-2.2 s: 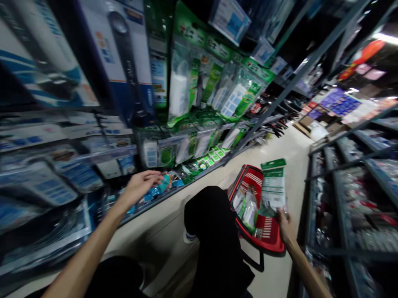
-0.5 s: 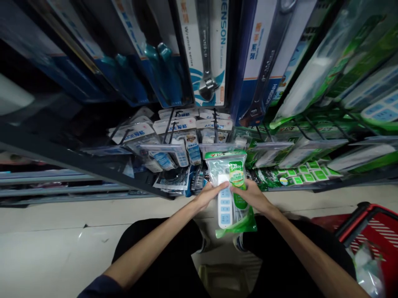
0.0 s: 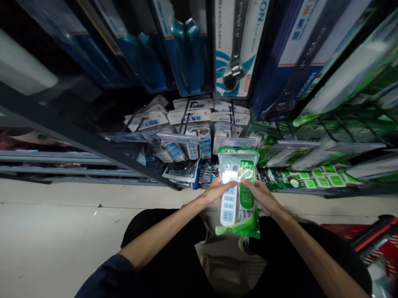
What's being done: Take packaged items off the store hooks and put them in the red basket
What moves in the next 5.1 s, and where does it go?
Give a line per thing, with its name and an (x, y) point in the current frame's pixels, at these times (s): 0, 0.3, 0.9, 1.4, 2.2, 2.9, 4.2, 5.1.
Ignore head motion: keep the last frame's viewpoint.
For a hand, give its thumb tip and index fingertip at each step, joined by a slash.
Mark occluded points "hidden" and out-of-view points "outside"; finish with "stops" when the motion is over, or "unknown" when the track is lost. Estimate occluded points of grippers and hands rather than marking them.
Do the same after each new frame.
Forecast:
green-packaged white power strip (1.8 m): (238, 192) (236, 196) (234, 196) (234, 196) (234, 191) (233, 190) (248, 192) (258, 189)
left hand: (238, 182)/(236, 180) (234, 185)/(233, 184) (231, 185)/(231, 185) (232, 186)/(232, 185) (226, 174)/(228, 182) (222, 174)/(226, 181) (242, 184)/(243, 187) (254, 180)/(251, 179)
right hand: (242, 180)/(238, 181) (236, 180)/(237, 180) (234, 181)/(236, 182) (233, 181)/(235, 182) (244, 171)/(241, 169) (242, 173)/(240, 171) (267, 167)/(267, 167) (275, 167)/(274, 167)

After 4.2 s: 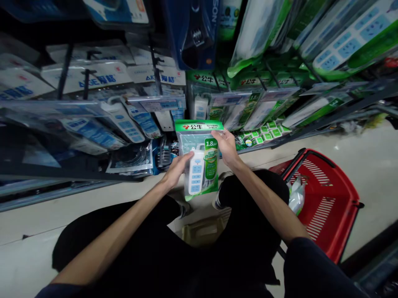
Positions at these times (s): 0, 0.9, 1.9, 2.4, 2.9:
green-packaged white power strip (1.8 m): (200, 159) (209, 153) (258, 119) (254, 113) (247, 117)
left hand: (193, 152)/(198, 156) (201, 145)/(202, 146) (253, 103)/(251, 109) (251, 96)/(246, 109) (239, 104)/(237, 108)
right hand: (212, 128)/(215, 130) (220, 127)/(221, 129) (281, 98)/(284, 100) (274, 91)/(275, 93) (268, 105)/(267, 105)

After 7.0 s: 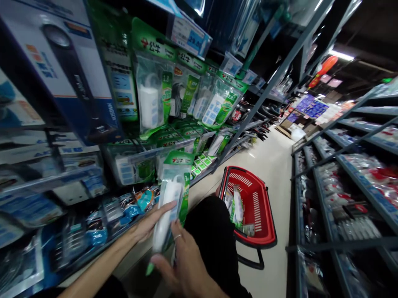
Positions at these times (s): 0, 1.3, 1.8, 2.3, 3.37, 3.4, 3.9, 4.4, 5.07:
green-packaged white power strip (3 m): (171, 203) (113, 230) (124, 217) (138, 211) (137, 169) (138, 168) (139, 168) (135, 172) (136, 173)
left hand: (177, 203)/(181, 202) (98, 217)/(108, 219) (121, 209)/(119, 209) (139, 207)/(135, 206) (127, 159)/(128, 158) (127, 158)/(128, 158) (127, 159)/(129, 161) (118, 160)/(118, 164) (114, 164)/(116, 167)
right hand: (161, 258)/(175, 222) (119, 200)/(119, 203) (135, 188)/(136, 188) (149, 185)/(149, 185) (154, 152)/(156, 152) (153, 152)/(156, 152) (154, 156)/(157, 154) (150, 151)/(152, 147) (148, 160)/(148, 154)

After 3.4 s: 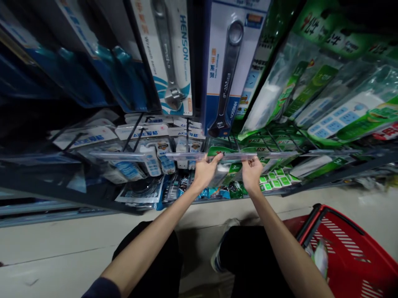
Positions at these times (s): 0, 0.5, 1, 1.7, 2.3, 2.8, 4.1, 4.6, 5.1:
clear plastic price tag holder: (239, 156) (239, 156) (239, 156) (239, 156) (238, 156) (240, 161) (231, 155) stops
left hand: (222, 154)/(221, 154) (221, 155)/(221, 157) (213, 152)/(212, 156) (210, 154)/(210, 157) (215, 161)/(208, 159) (230, 167)/(228, 172) (205, 170)/(207, 170) unknown
right hand: (243, 155)/(244, 155) (241, 158)/(242, 157) (238, 152)/(240, 149) (234, 160)/(235, 154) (255, 160)/(250, 158) (256, 166)/(251, 169) (230, 174)/(228, 171) (230, 176)/(228, 175) (234, 179)/(232, 178)

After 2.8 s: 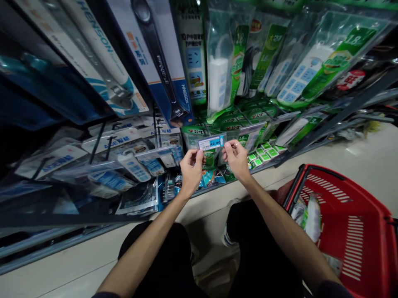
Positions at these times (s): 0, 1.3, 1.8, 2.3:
left hand: (202, 151)/(204, 156) (190, 161)/(192, 161) unknown
right hand: (227, 144)/(225, 148) (216, 159)/(214, 157) (217, 160)/(214, 160) (221, 163)/(219, 162)

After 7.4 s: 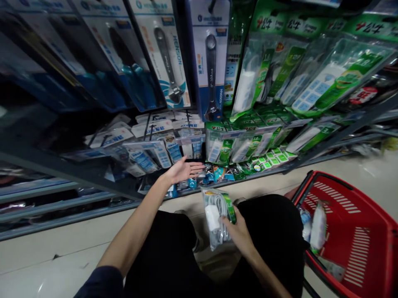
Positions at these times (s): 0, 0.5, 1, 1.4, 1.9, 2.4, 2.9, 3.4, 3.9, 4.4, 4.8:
green-packaged socket with coiled cord: (218, 217) (216, 179) (212, 171) (211, 170) (233, 169) (251, 158) (255, 151) (256, 148) (255, 148) (254, 149) (263, 153)
left hand: (194, 157)/(203, 166) (209, 165)/(210, 169) (206, 160)/(206, 165) (207, 161)/(206, 165) (228, 161)/(226, 165) (244, 153)/(240, 160) (249, 140)/(247, 149) (247, 136)/(246, 144) (248, 135)/(247, 141) (247, 138)/(246, 143) (258, 151)/(252, 158)
right hand: (224, 217)/(226, 204) (223, 178)/(229, 171) (225, 167)/(225, 167) (231, 161)/(229, 162) (244, 158)/(244, 158) (264, 146)/(264, 148) (273, 136)/(272, 137) (272, 133)/(271, 132) (272, 132)/(271, 132) (271, 133)/(269, 134) (278, 141)/(276, 142)

